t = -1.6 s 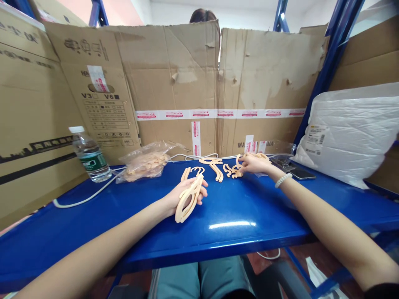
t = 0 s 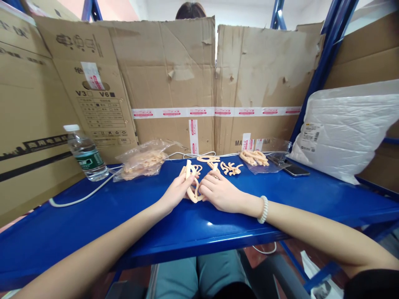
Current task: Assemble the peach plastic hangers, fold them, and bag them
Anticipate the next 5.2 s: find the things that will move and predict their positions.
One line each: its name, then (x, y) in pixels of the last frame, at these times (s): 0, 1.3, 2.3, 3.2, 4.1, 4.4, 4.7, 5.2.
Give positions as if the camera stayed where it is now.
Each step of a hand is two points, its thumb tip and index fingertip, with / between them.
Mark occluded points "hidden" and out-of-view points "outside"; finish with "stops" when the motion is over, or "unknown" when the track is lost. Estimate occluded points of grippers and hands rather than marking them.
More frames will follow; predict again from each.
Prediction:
peach folding hanger: (193, 183) (193, 186) (194, 179) (193, 178) (193, 189) (193, 189) (190, 189) (192, 193)
left hand: (199, 175)/(198, 178) (199, 178)/(195, 187) (196, 180)/(199, 174) (189, 177)/(194, 169) (196, 187)/(194, 188) (196, 187)/(193, 191) (194, 184)/(194, 188) (195, 175)/(194, 177)
right hand: (201, 195)/(201, 193) (211, 174)/(208, 178) (207, 189)/(200, 187) (207, 174)/(207, 171) (200, 185)/(204, 193) (200, 185)/(206, 193) (202, 181)/(206, 190) (231, 160)/(227, 163)

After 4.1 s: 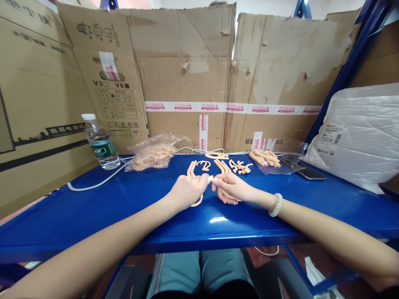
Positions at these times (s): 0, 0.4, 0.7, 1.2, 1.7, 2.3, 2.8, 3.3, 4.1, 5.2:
peach folding hanger: (202, 184) (203, 184) (200, 184) (201, 188) (203, 178) (204, 169) (199, 181) (195, 176) (190, 172) hidden
left hand: (205, 182)/(203, 184) (205, 182)/(202, 186) (204, 179)/(203, 183) (205, 171)/(204, 172) (199, 165)/(198, 167) (198, 165)/(192, 151) (210, 188)/(207, 191) (204, 184)/(204, 192) (188, 177)/(196, 173) (194, 177)/(196, 176)
right hand: (211, 180)/(213, 189) (211, 180)/(215, 189) (213, 176)/(216, 186) (241, 158)/(237, 161) (235, 163)/(223, 159) (214, 184)/(214, 181) (211, 192)/(216, 189) (210, 187)/(212, 188) (217, 169)/(215, 171) (216, 166)/(210, 159)

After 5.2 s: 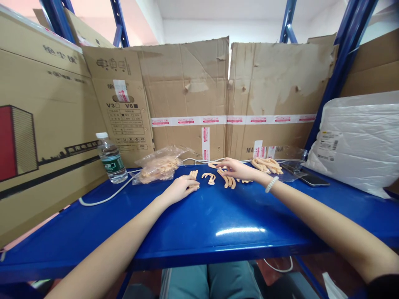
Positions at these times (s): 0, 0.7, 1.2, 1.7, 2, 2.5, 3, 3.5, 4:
left hand: (199, 187)/(201, 186) (199, 187)/(202, 185) (200, 188)/(203, 185) (200, 187)/(202, 185) (200, 187)/(201, 185) (198, 186)/(200, 184) (197, 187)/(199, 182) (197, 188)/(201, 186) (197, 186)/(201, 177)
right hand: (220, 175)/(214, 169) (227, 191)/(223, 182) (236, 174)/(230, 169) (241, 183)/(233, 178) (243, 181)/(238, 179) (242, 180)/(237, 179) (243, 169)/(241, 169) stops

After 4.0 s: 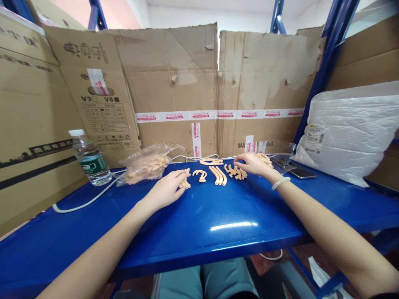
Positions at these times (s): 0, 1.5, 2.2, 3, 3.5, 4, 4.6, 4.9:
peach folding hanger: (211, 162) (211, 162) (211, 158) (208, 184) (205, 183) (199, 178) (199, 185) (199, 189)
curved peach hanger arm: hidden hidden hidden hidden hidden hidden (206, 168) (223, 164)
left hand: (186, 185)/(191, 176) (196, 200)/(197, 200) (199, 202)/(199, 202) (201, 183)/(202, 177) (198, 179)/(200, 176) (187, 173)/(186, 169) (195, 179)/(193, 185) (200, 183)/(197, 189)
right hand: (235, 163)/(234, 164) (216, 164)/(215, 159) (213, 155)/(214, 157) (218, 173)/(213, 169) (212, 185)/(211, 183) (217, 172)/(218, 174) (212, 177)/(217, 177) (213, 177)/(216, 174)

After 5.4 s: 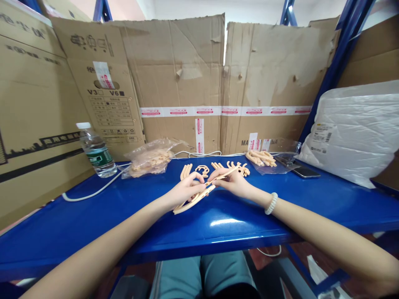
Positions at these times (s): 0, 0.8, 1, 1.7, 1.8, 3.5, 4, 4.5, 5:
peach folding hanger: (197, 198) (196, 206) (195, 206) (193, 198) (193, 198) (199, 192) (200, 191) (198, 190) (203, 188)
curved peach hanger arm: (224, 174) (226, 190) (227, 194) (243, 148) (245, 148) hidden hidden hidden hidden
left hand: (210, 185)/(204, 184) (208, 188)/(205, 199) (208, 188)/(204, 200) (210, 179)/(210, 190) (210, 179)/(210, 187) (201, 178)/(206, 173) (202, 177)/(205, 172) (200, 176)/(205, 171) (207, 174)/(210, 171)
right hand: (211, 182)/(209, 182) (217, 186)/(209, 193) (218, 188)/(210, 195) (230, 158)/(230, 161) (239, 162)/(238, 160) unknown

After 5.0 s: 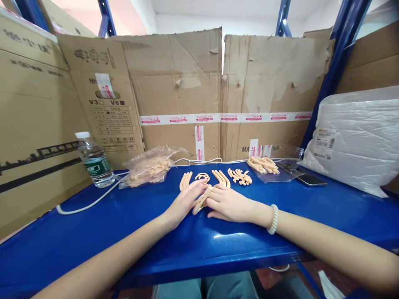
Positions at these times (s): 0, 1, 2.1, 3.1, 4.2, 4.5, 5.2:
peach folding hanger: (203, 199) (195, 185) (190, 188) (197, 191) (205, 188) stops
left hand: (206, 185)/(210, 180) (199, 182)/(197, 183) (189, 178)/(191, 186) (201, 187)/(202, 186) (203, 192)/(208, 187) (203, 192)/(209, 187) (198, 189)/(204, 179)
right hand: (206, 215)/(203, 208) (209, 200)/(212, 203) (226, 178)/(220, 180) (219, 188)/(208, 178) (214, 191)/(213, 192) (217, 181)/(216, 181) (216, 183)/(212, 187)

